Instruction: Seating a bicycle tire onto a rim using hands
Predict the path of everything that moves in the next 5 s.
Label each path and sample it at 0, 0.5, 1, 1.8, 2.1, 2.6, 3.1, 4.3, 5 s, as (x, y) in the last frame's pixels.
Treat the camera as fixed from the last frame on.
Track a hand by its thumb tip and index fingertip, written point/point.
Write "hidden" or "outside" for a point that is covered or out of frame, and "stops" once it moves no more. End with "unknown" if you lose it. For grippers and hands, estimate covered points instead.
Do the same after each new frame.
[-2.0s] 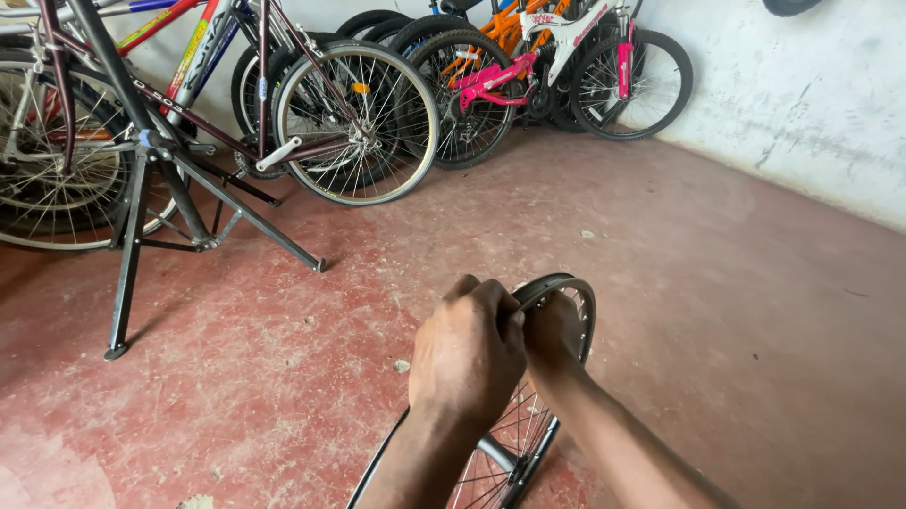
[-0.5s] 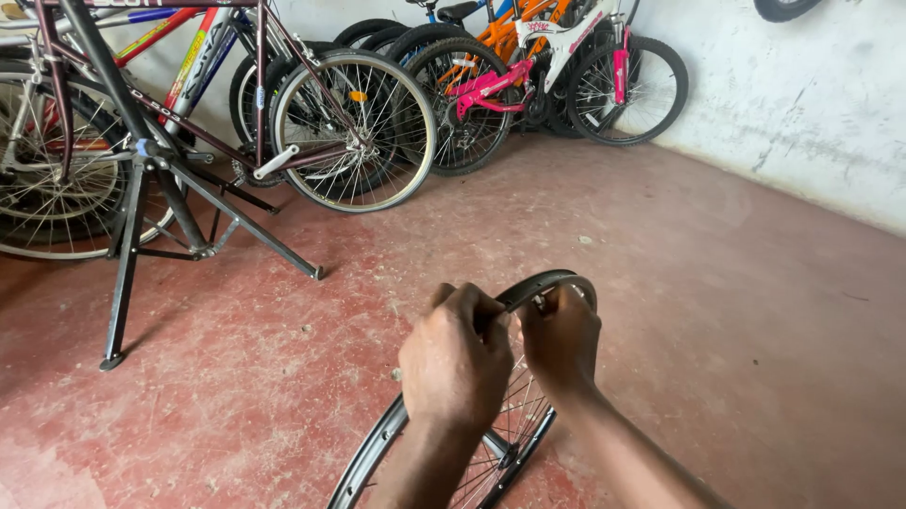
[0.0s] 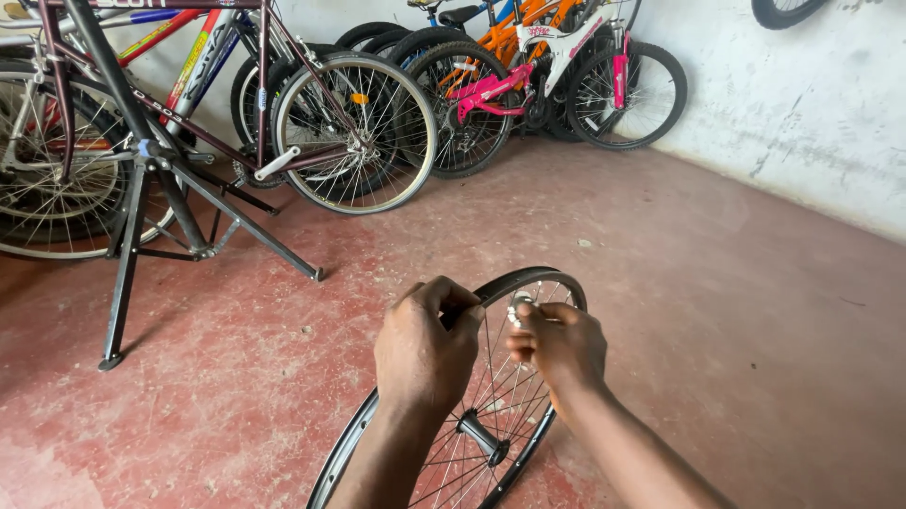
black spoked bicycle wheel without tire: (476, 430) (474, 432) (480, 432) (499, 421) (490, 431) (496, 427) (502, 426) (491, 416) (468, 440)
small round metal spoke wrench: (520, 311) (529, 315) (556, 299) (575, 297) (555, 293) (584, 302) hidden (527, 318) (505, 323)
left hand: (476, 316)/(472, 312) (472, 318)/(472, 313) (478, 322)/(486, 303) (526, 336)/(533, 337) (494, 333)/(498, 327) (533, 346)/(538, 344) (535, 346)/(538, 345) (468, 333)/(447, 302) (462, 316)/(432, 335)
right hand: (525, 307)/(532, 314) (536, 313)/(534, 311) (534, 301)/(556, 340) (565, 303)/(571, 302) (546, 298)/(552, 322) (583, 297)/(573, 312) (577, 319)/(573, 319) (528, 312)/(527, 324) (510, 328)/(505, 316)

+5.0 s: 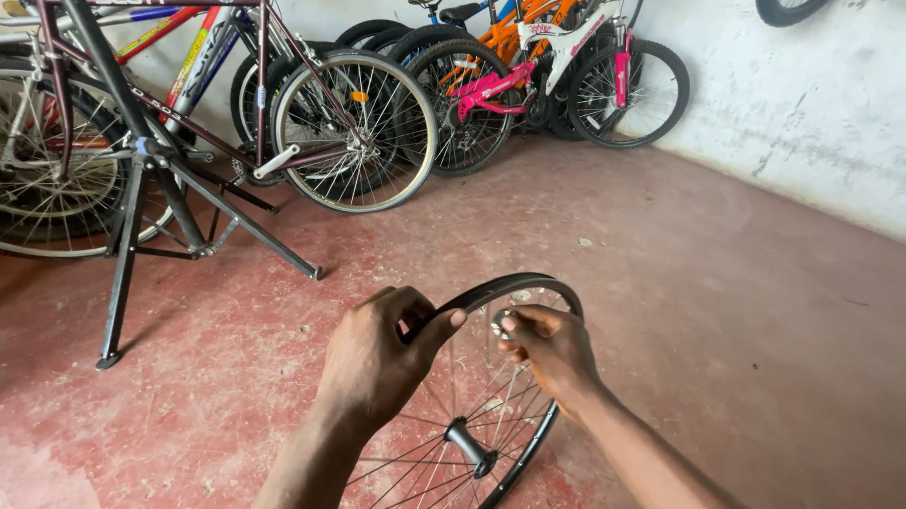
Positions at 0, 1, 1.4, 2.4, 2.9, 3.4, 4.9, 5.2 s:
black spoked bicycle wheel without tire: (464, 441) (481, 429) (476, 439) (472, 438) (470, 440) (465, 440) (489, 447) (478, 441)
small round metal spoke wrench: (503, 324) (558, 303) (520, 321) (549, 303) (538, 314) (529, 319) (570, 319) (556, 314)
left hand: (458, 316)/(428, 335) (525, 333)/(506, 357) (485, 322)/(487, 336) (493, 320)/(479, 323) (481, 328)/(470, 322) (472, 320)/(460, 325) (513, 347)/(506, 354) (495, 335)/(480, 344)
right hand: (507, 329)/(502, 316) (551, 301)/(551, 316) (520, 323)/(524, 333) (553, 300)/(546, 299) (532, 319)/(535, 311) (533, 322)/(529, 317) (558, 304)/(562, 317) (553, 302)/(540, 301)

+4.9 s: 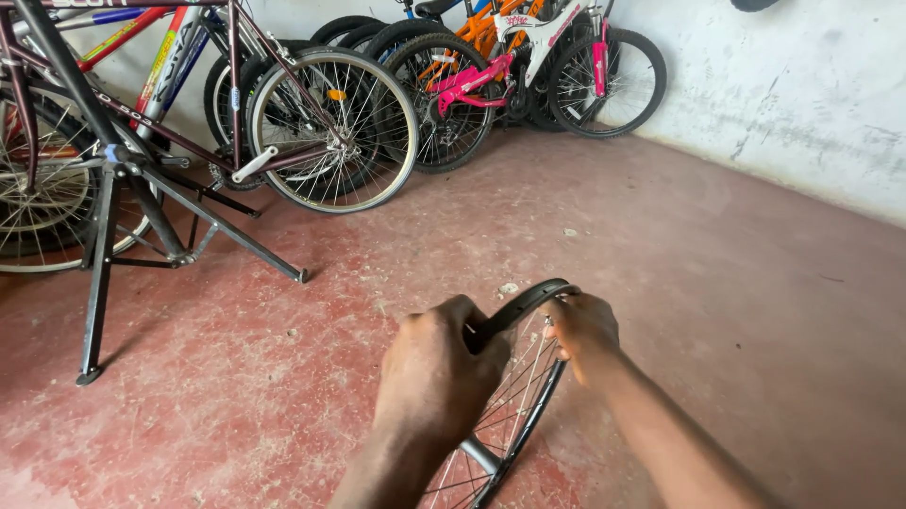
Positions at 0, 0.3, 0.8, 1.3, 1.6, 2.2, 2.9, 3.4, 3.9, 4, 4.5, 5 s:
black spoked bicycle wheel without tire: (474, 447) (464, 442) (465, 439) (472, 435) (480, 443) (465, 431) (464, 432) (435, 448) (450, 445) (461, 441) stops
small round metal spoke wrench: (553, 314) (539, 310) (543, 297) (558, 297) (553, 295) (540, 291) (529, 297) (488, 320) (511, 322) (504, 318) (498, 306) (499, 307)
left hand: (495, 345)/(489, 352) (476, 334)/(462, 344) (474, 339)/(455, 349) (495, 346)/(481, 355) (503, 353)/(490, 363) (457, 326)/(443, 324) (458, 334)/(445, 336) (430, 322)/(421, 321) (463, 327)/(430, 344) (456, 319)/(424, 343) (445, 330)/(419, 353) (448, 328)/(414, 354)
right hand: (541, 299)/(546, 312) (536, 298)/(523, 297) (524, 304)/(537, 298) (550, 303)/(539, 315) (556, 304)/(549, 300) (522, 290)/(531, 302) (527, 301)/(524, 303) (494, 321)/(488, 326) (512, 322)/(514, 320) (505, 326)/(506, 320) (501, 313)/(494, 306) (488, 302)/(481, 298)

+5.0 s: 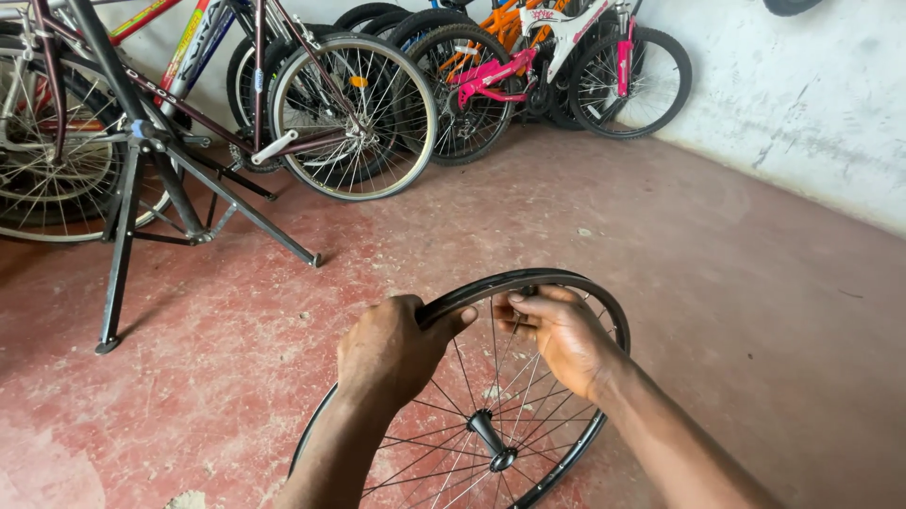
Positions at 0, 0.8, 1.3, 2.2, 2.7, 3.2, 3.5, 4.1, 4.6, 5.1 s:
black spoked bicycle wheel without tire: (484, 434) (502, 410) (503, 413) (510, 442) (506, 444) (502, 440) (487, 443) (488, 445) (487, 446) (496, 446)
small round metal spoke wrench: (521, 301) (579, 293) (569, 293) (552, 292) (556, 295) (542, 311) (551, 321) (538, 316) (545, 317) (549, 309)
left hand: (470, 319)/(434, 343) (535, 348)/(512, 366) (549, 350)/(526, 366) (503, 337)/(482, 344) (501, 342)/(480, 342) (487, 335)/(470, 335) (457, 339)/(447, 332) (458, 335)/(448, 324) (460, 322)/(445, 319) (458, 328)/(449, 318)
right hand: (510, 296)/(503, 291) (559, 274)/(579, 303) (568, 279)/(560, 303) (523, 293)/(548, 318) (532, 298)/(547, 327) (514, 322)/(525, 329) (529, 325)/(545, 334) (528, 321)/(520, 305) (539, 294)/(532, 287) (539, 295)/(535, 289)

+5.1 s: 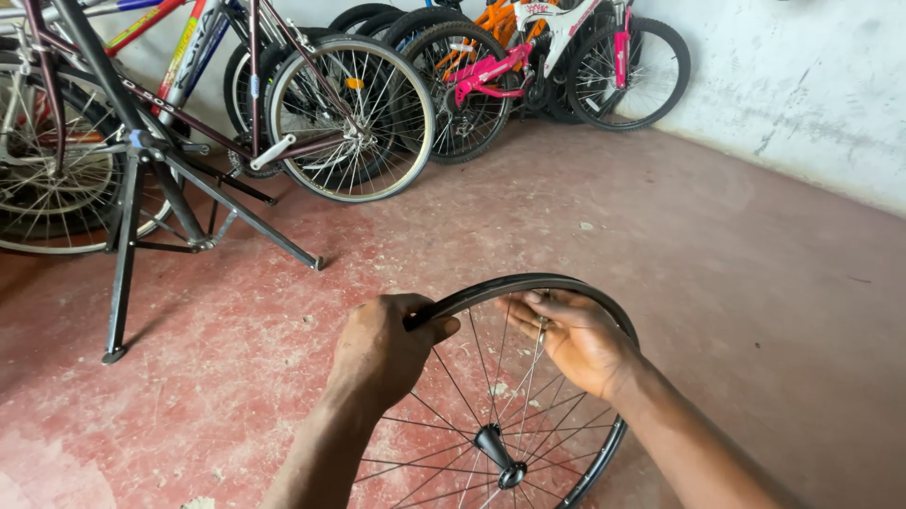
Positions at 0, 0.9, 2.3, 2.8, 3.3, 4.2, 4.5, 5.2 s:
black spoked bicycle wheel without tire: (493, 448) (490, 437) (494, 444) (508, 457) (507, 450) (483, 438) (489, 439) (476, 436)
small round metal spoke wrench: (544, 308) (541, 292) (546, 295) (569, 295) (572, 291) (549, 295) (561, 294) (544, 313)
left hand: (452, 330)/(443, 321) (448, 324)/(436, 320) (468, 330)/(451, 339) (501, 333)/(483, 345) (515, 341)/(503, 357) (463, 325)/(455, 322) (473, 321)/(466, 334) (449, 315)/(437, 328)
right hand: (533, 295)/(529, 289) (529, 293)/(532, 294) (533, 295)/(547, 289) (550, 295)/(552, 309) (549, 299)/(549, 313) (531, 296)/(536, 292) (543, 303)/(539, 305) (550, 302)/(541, 306)

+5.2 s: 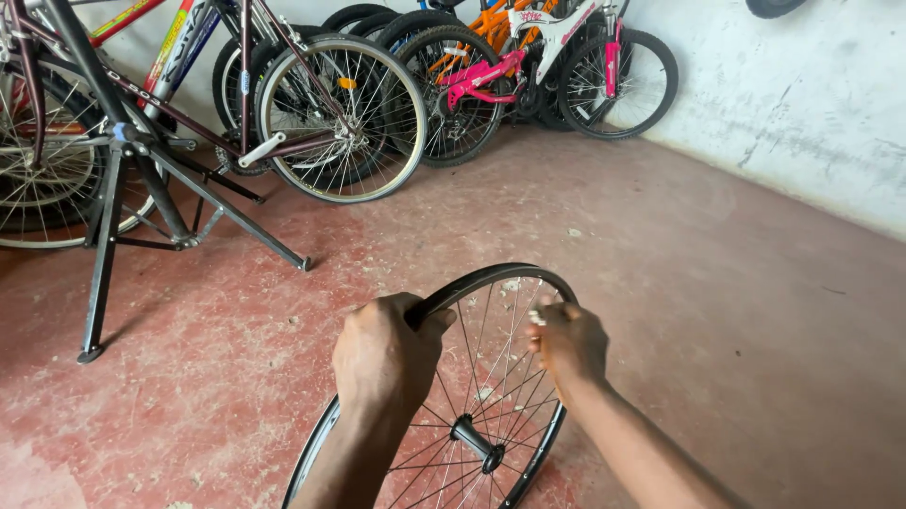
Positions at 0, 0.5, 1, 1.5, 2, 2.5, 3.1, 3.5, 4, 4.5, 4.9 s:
black spoked bicycle wheel without tire: (469, 437) (470, 440) (444, 455) (481, 446) (480, 440) (475, 437) (471, 437) (474, 441) (477, 440) (501, 448) (483, 440)
small round metal spoke wrench: (538, 317) (531, 318) (499, 311) (542, 299) (510, 328) (506, 331) (528, 332) (538, 315) (548, 298) (579, 302) (542, 313)
left hand: (444, 316)/(432, 329) (444, 314)/(421, 331) (430, 318)/(404, 328) (493, 323)/(467, 347) (471, 315)/(447, 336) (467, 316)/(449, 322) (454, 317)/(437, 320) (451, 320)/(437, 323) (449, 320)/(435, 324) (498, 327)/(484, 357) (452, 325)/(440, 325)
right hand: (544, 306)/(535, 309) (529, 317)/(526, 318) (489, 308)/(478, 306) (533, 301)/(539, 312) (515, 328)/(506, 338) (508, 325)/(504, 346) (531, 327)/(525, 337) (530, 314)/(529, 322) (534, 302)/(533, 310) (562, 306)/(567, 323) (542, 301)/(529, 292)

